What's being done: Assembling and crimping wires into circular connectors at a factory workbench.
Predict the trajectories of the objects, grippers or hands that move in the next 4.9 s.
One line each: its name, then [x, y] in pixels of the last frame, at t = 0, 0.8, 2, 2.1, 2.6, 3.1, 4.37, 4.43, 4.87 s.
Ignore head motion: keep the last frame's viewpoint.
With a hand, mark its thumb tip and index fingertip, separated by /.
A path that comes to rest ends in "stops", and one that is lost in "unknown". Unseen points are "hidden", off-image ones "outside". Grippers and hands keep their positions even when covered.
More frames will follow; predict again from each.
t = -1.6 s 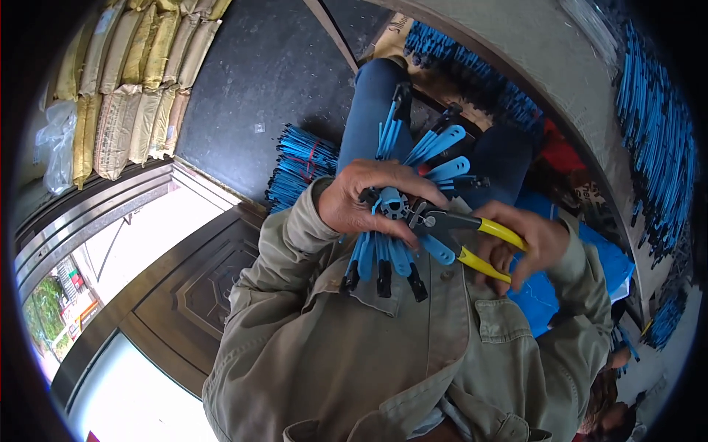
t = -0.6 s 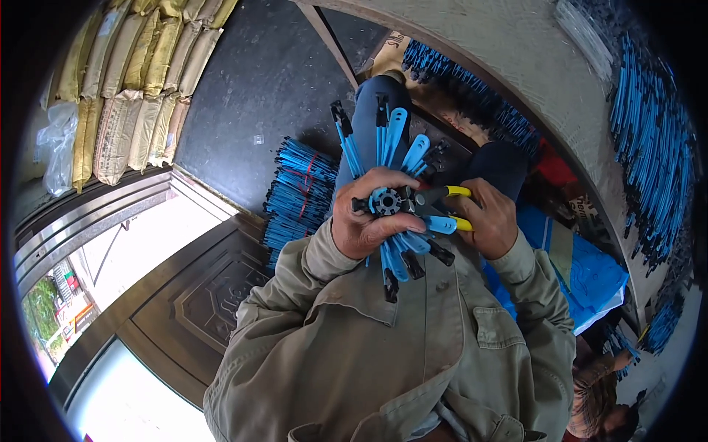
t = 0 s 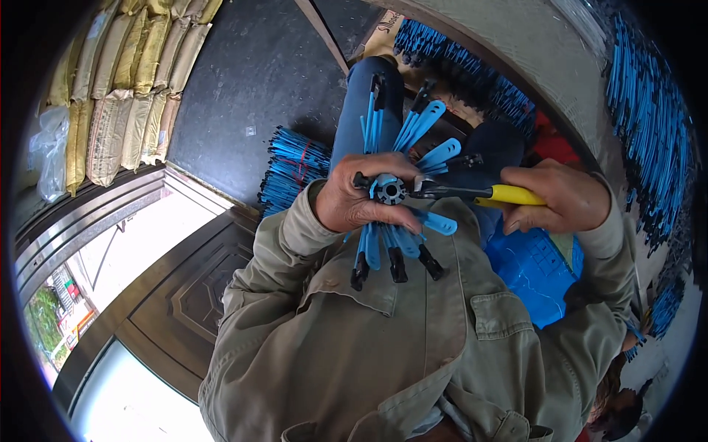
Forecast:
blue umbrella rib assembly with round hub: [392, 188] [281, 7] outside stops
yellow-handled pliers: [481, 192] [564, 70] stops
bunch of blue ribs with black tips: hidden hidden [680, 147] hidden [682, 268] [589, 106] [575, 99] [561, 95] [570, 122]
left hand: [409, 236]/[419, 184] outside [488, 128]/[504, 127] [482, 158]/[495, 155] [501, 193]/[517, 180] [595, 102]/[597, 84] [584, 76]/[583, 69] [568, 63]/[567, 58] [574, 60]/[571, 68]
right hand: [511, 236]/[512, 202] [560, 96]/[585, 92] [680, 147]/[680, 154] unknown

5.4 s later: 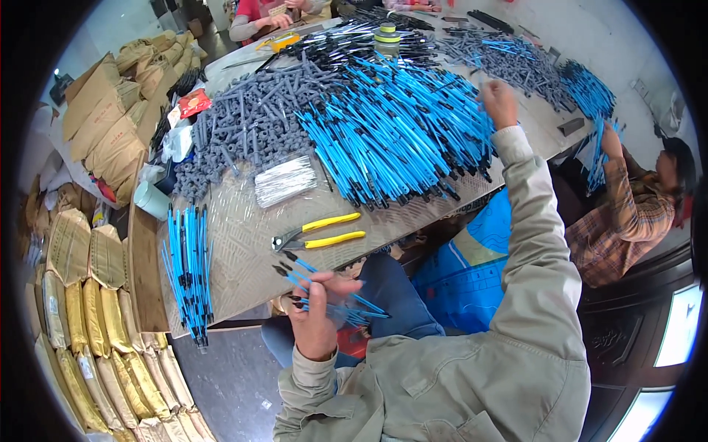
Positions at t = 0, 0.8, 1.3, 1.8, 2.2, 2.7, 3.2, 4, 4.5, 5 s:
bunch of blue ribs with black tips: [330, 294] [303, 285] [288, 299] [289, 325] [287, 321] [269, 313] [268, 323] [272, 329] [254, 317] [263, 302]
left hand: [313, 284]/[323, 272] [282, 269]/[291, 247] [272, 278]/[272, 263] [259, 304]/[273, 292] [272, 304]/[287, 296] [248, 291]/[258, 277] [249, 303]/[252, 301] [244, 307]/[243, 291] [230, 299]/[237, 279] [249, 300]/[252, 284]
right hand: [480, 85]/[483, 88] [419, 244]/[417, 235] [332, 251]/[330, 248] [326, 145]/[337, 137] [325, 145]/[334, 137] [303, 213]/[306, 199] [294, 310]/[292, 298] [337, 177]/[338, 182] [341, 265]/[334, 276] [324, 304]/[319, 314]

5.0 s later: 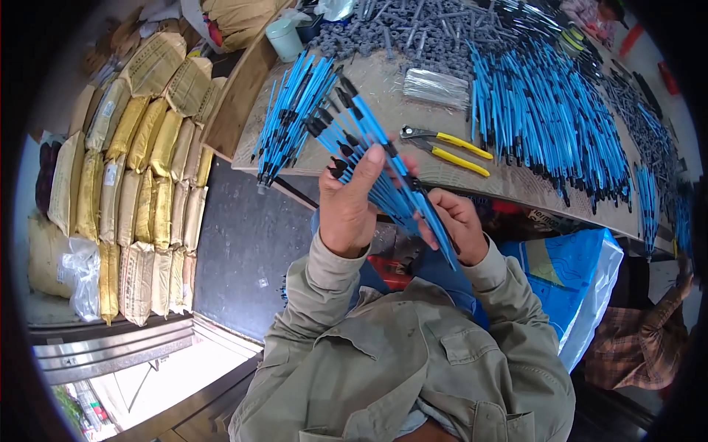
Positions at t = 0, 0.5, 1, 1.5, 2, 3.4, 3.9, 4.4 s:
bunch of blue ribs with black tips: [376, 168] [370, 182] [366, 168] [356, 177] [366, 193] [375, 174] [393, 176] [430, 200]
left hand: [374, 153]/[382, 143] [375, 161]/[358, 154] [386, 153]/[365, 143] [348, 164]/[347, 150] [371, 187]/[376, 174] [392, 157]/[389, 147] [417, 199]/[419, 173] [448, 231]/[455, 218]

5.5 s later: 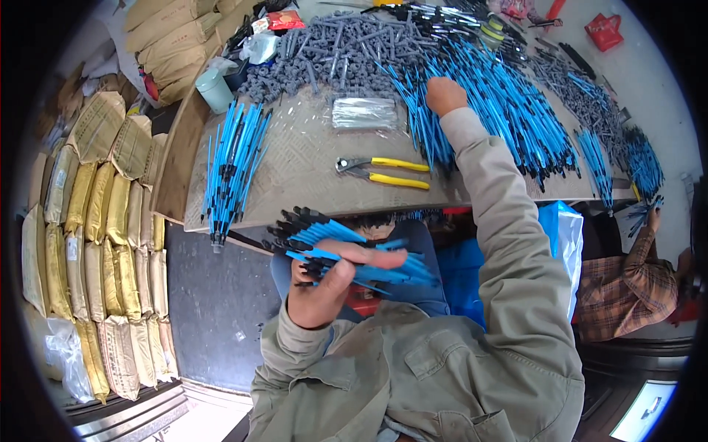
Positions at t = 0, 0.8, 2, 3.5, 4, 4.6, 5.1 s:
bunch of blue ribs with black tips: [345, 252] [336, 237] [298, 233] [331, 219] [336, 199] [335, 204] [331, 207]
left hand: [344, 264]/[366, 250] [340, 220]/[345, 208] [326, 255]/[320, 231] [347, 248]/[353, 233] [340, 211]/[351, 198] [330, 201]/[350, 188] [345, 219]/[350, 199]
right hand: [429, 89]/[431, 89] [419, 68]/[418, 67] [390, 203]/[306, 240] [369, 164]/[370, 135] [365, 106]/[368, 103] [367, 104]/[367, 102] [337, 187]/[323, 173]

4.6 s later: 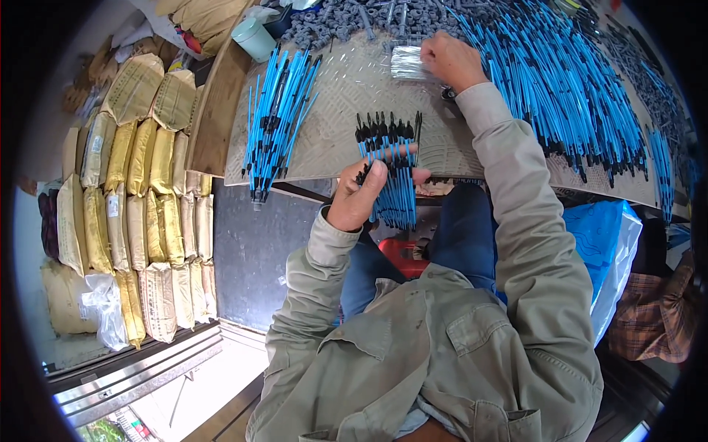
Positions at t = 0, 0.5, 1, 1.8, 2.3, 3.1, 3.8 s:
thin silver wire: hidden [379, 146] [414, 155] [409, 154] [402, 157] [401, 154] [394, 153]
left hand: [383, 165]/[407, 149] [399, 186]/[407, 162] [398, 186]/[409, 166] [399, 188]/[409, 165] [397, 191]/[405, 170] [390, 187]/[397, 166] [394, 184]/[406, 165]
right hand: [429, 55]/[428, 54] [393, 150]/[377, 132] [436, 157]/[428, 142] [435, 162]/[423, 148] [425, 161]/[416, 149] [433, 160]/[416, 146] [421, 163]/[416, 143]

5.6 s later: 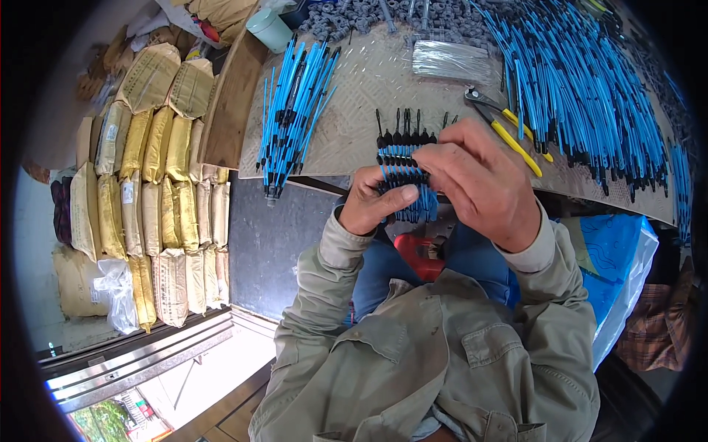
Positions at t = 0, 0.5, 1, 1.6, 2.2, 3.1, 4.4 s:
thin silver wire: [407, 157] [398, 161] [396, 164] [395, 170] [407, 146] [402, 147] [391, 157]
left hand: [412, 192]/[422, 177] [416, 197]/[421, 178] [410, 198]/[415, 185] [424, 196]/[432, 182] [425, 183]/[432, 170] stops
right hand: [440, 173]/[431, 152] [436, 173]/[420, 155] [444, 180]/[415, 159] [453, 52]/[453, 56] [449, 58]/[454, 54] [447, 52]/[448, 50] [459, 132]/[449, 118]

